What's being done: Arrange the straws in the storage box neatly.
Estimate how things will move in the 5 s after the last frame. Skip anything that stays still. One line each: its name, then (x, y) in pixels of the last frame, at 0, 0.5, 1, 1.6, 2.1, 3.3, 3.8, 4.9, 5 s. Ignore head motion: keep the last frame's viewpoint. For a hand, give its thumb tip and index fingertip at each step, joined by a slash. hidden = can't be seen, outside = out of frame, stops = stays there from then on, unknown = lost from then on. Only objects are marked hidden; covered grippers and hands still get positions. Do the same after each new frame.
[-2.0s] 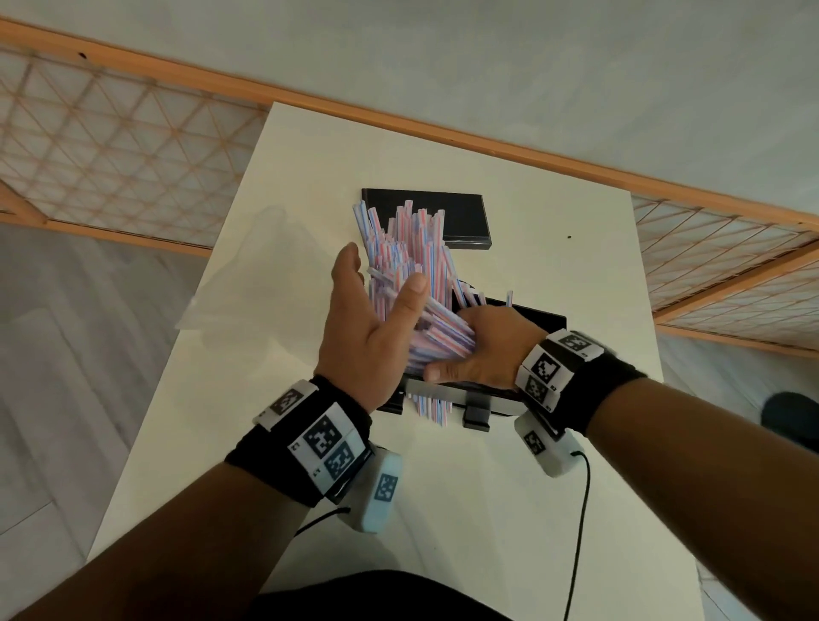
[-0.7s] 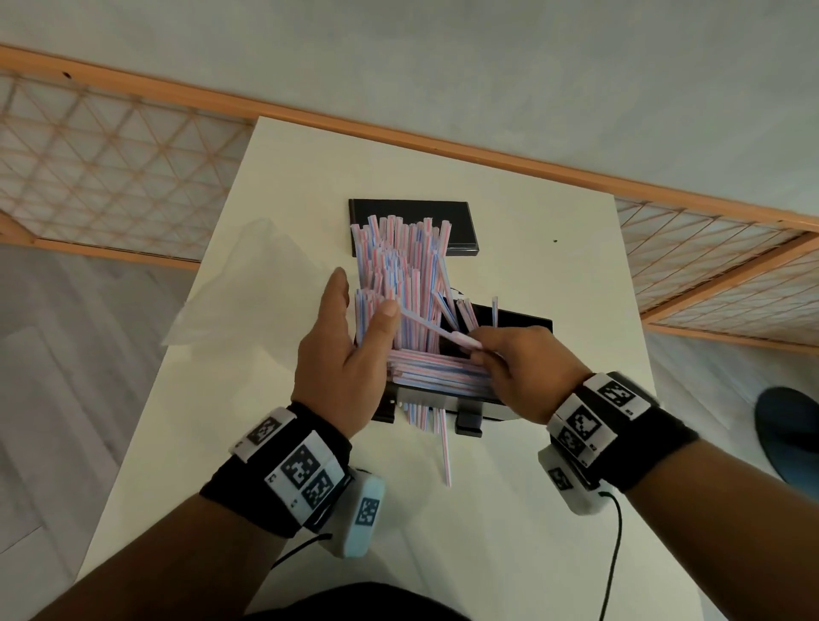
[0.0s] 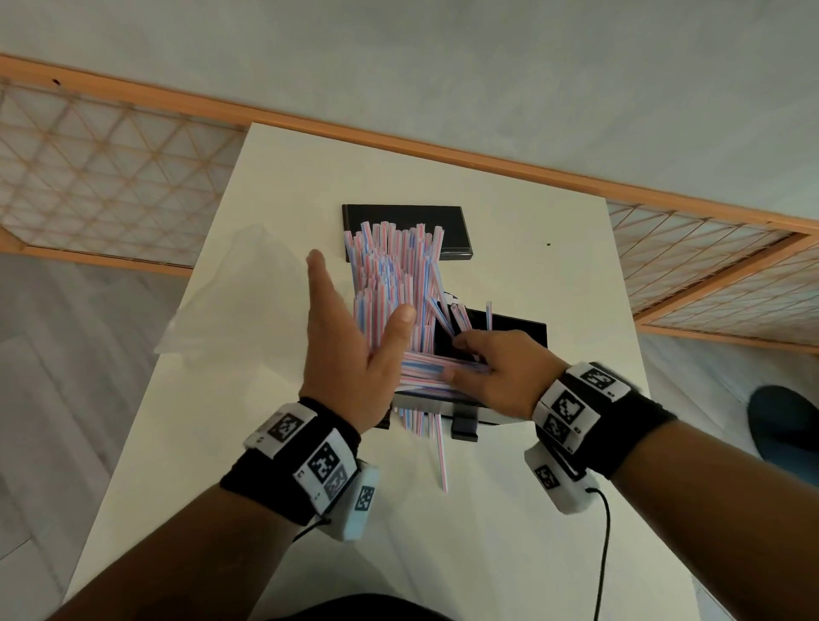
pair of striped straws: hidden hidden hidden hidden hidden hidden hidden (486, 297) (507, 282)
left hand: (405, 301)/(321, 257) (423, 316)/(366, 298) (414, 313)/(369, 305) (409, 314)/(372, 306) (404, 304)/(372, 306) (395, 309)/(375, 305) (388, 310)/(376, 304) (384, 315)/(372, 310) (388, 311)/(370, 309)
right hand: (442, 365)/(447, 341) (433, 364)/(433, 370) (422, 370)/(443, 381) (421, 375)/(445, 383) (445, 363)/(420, 323) (416, 369)/(434, 355) (391, 368)/(422, 380) (499, 279)/(491, 269) (517, 267)/(509, 268)

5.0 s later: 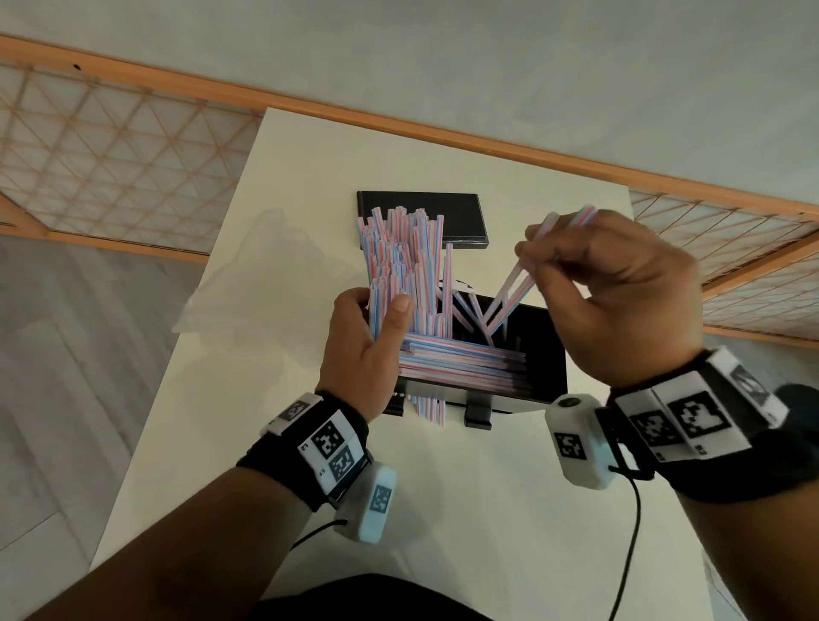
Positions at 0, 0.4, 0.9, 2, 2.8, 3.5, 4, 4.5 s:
pair of striped straws: (527, 269) (433, 347) hidden hidden hidden hidden hidden hidden
left hand: (403, 297)/(384, 296) (393, 294)/(382, 294) (414, 300)/(390, 292) (357, 265)/(330, 245) (433, 302)/(377, 264) (417, 292)/(396, 266) (436, 299)/(364, 271) (438, 305)/(378, 277)
right hand: (538, 254)/(529, 255) (455, 368)/(462, 373) (414, 360)/(440, 358) (414, 364)/(422, 351) (410, 367)/(455, 375) (391, 364)/(406, 342) (408, 367)/(455, 374) (398, 382)/(425, 354)

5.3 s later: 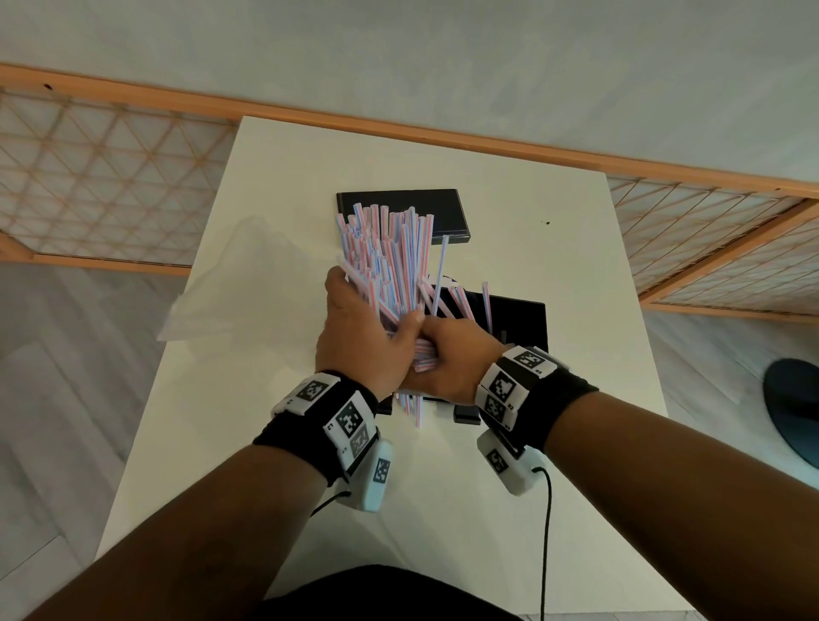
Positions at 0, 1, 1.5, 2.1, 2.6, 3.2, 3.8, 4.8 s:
bundle of pink and blue striped straws: (390, 269) (395, 275) (393, 272) (411, 269) (402, 240) (405, 256) (405, 256) (410, 250)
left hand: (420, 310)/(354, 271) (365, 273)/(347, 257) (419, 321)/(342, 280) (413, 282)/(384, 223) (446, 264)/(445, 274) (483, 306)/(485, 308) (480, 278)/(473, 297) (420, 299)/(424, 313)
right hand: (384, 379)/(398, 341) (393, 359)/(436, 358) (389, 376)/(421, 339) (476, 288)/(483, 297) (483, 297)/(476, 302) (502, 352)/(505, 348) (510, 321)/(508, 301) (422, 326)/(441, 327)

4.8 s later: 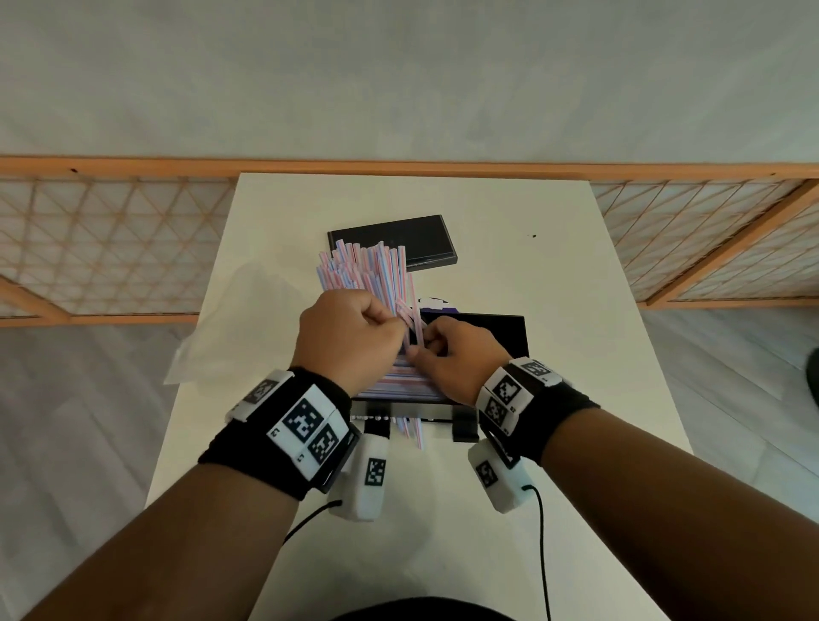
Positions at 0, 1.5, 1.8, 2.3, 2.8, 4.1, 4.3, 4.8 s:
bundle of pink and blue striped straws: (374, 279) (368, 299) (363, 292) (365, 297) (363, 299) (371, 306) stops
single striped straw: hidden (458, 263) (409, 351) hidden hidden hidden hidden hidden
left hand: (390, 324)/(394, 336) (390, 359)/(388, 356) (381, 364)/(379, 335) (371, 361)/(381, 353) (371, 359)/(377, 355) (363, 330)/(343, 334) (377, 328)/(343, 330) (380, 332)/(347, 335)
right hand: (403, 348)/(423, 347) (454, 209)/(451, 193) (407, 358)/(398, 334) (397, 299)/(409, 314) (446, 233)/(438, 230) (404, 364)/(421, 372) (408, 358)/(433, 369) (419, 321)/(425, 351)

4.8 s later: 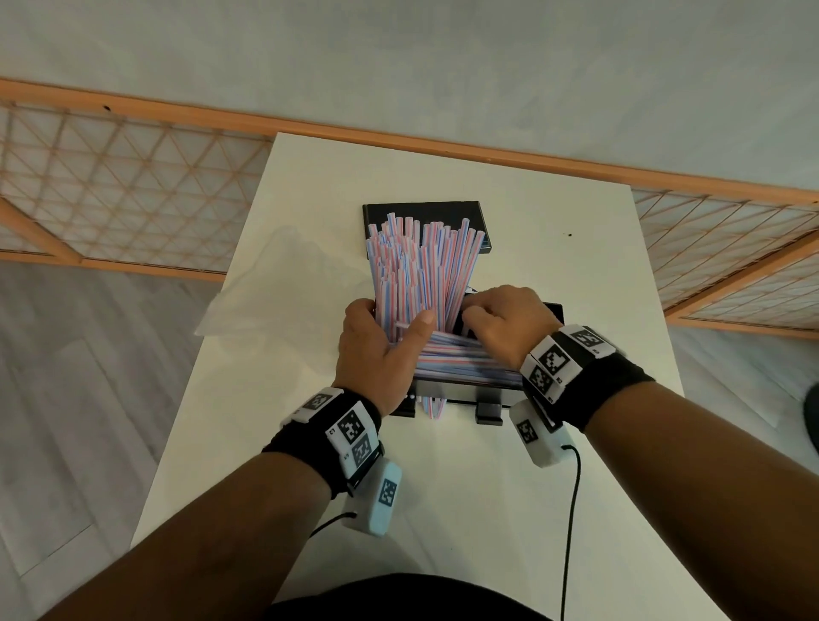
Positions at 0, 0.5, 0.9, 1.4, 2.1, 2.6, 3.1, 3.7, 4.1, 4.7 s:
bundle of pink and blue striped straws: (420, 284) (415, 287) (415, 283) (415, 284) (416, 284) (418, 281) (417, 264) (398, 255) (400, 279) (401, 281)
single striped straw: hidden (528, 270) (444, 346) hidden hidden hidden hidden hidden hidden hidden
left hand: (428, 313)/(385, 311) (413, 308)/(385, 317) (404, 301)/(386, 315) (470, 372)/(393, 297) (453, 379)/(396, 303) (444, 354)/(397, 306) (436, 285)/(403, 260) (423, 263)/(393, 244) (431, 290)/(376, 270) (443, 327)/(386, 289)
right hand: (465, 306)/(465, 337) (552, 209)/(555, 192) (437, 350)/(435, 340) (499, 316)/(525, 302) (510, 306)/(506, 299) (444, 366)/(466, 347) (407, 364)/(431, 345) (410, 341)/(424, 308) (455, 350)/(491, 342) (464, 310)/(501, 323)

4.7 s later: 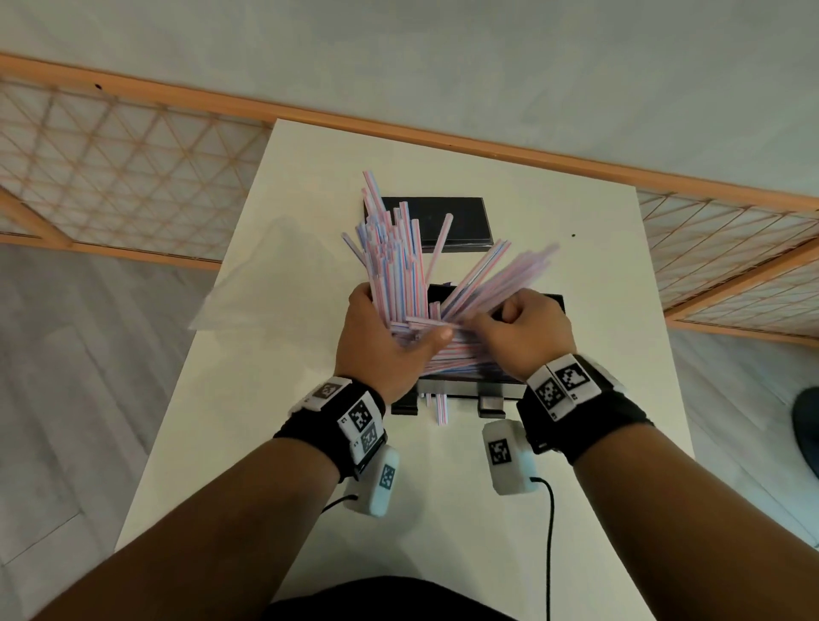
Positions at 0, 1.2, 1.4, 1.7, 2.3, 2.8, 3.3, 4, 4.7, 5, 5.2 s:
bundle of pink and blue striped straws: (403, 279) (397, 275) (397, 269) (402, 276) (424, 268) (411, 274) (403, 270) (400, 269) (437, 349) stops
handful of striped straws: (499, 282) (455, 249) (466, 212) (444, 234) (447, 318) (449, 356) (441, 345) (442, 333) (466, 349) hidden hidden
few striped straws: hidden hidden hidden hidden hidden hidden hidden (438, 249) (501, 201) (439, 280) (428, 300)
left hand: (445, 328)/(387, 287) (448, 307)/(392, 262) (430, 246)/(375, 230) (416, 247)/(380, 243) (415, 265)/(399, 217) (410, 266)/(383, 250) (408, 269)/(384, 252) (399, 262)/(380, 257) (393, 197)/(359, 173) (440, 196)/(443, 222) (443, 236)/(425, 254)
right hand: (467, 311)/(505, 326) (442, 298)/(441, 268) (458, 276)/(462, 251) (472, 293)/(468, 266) (424, 330)/(449, 324) (439, 393)/(459, 332) (414, 389)/(436, 339) (412, 368)/(415, 313) (483, 247)/(482, 249) (472, 313)/(464, 316) (441, 318)/(438, 291)

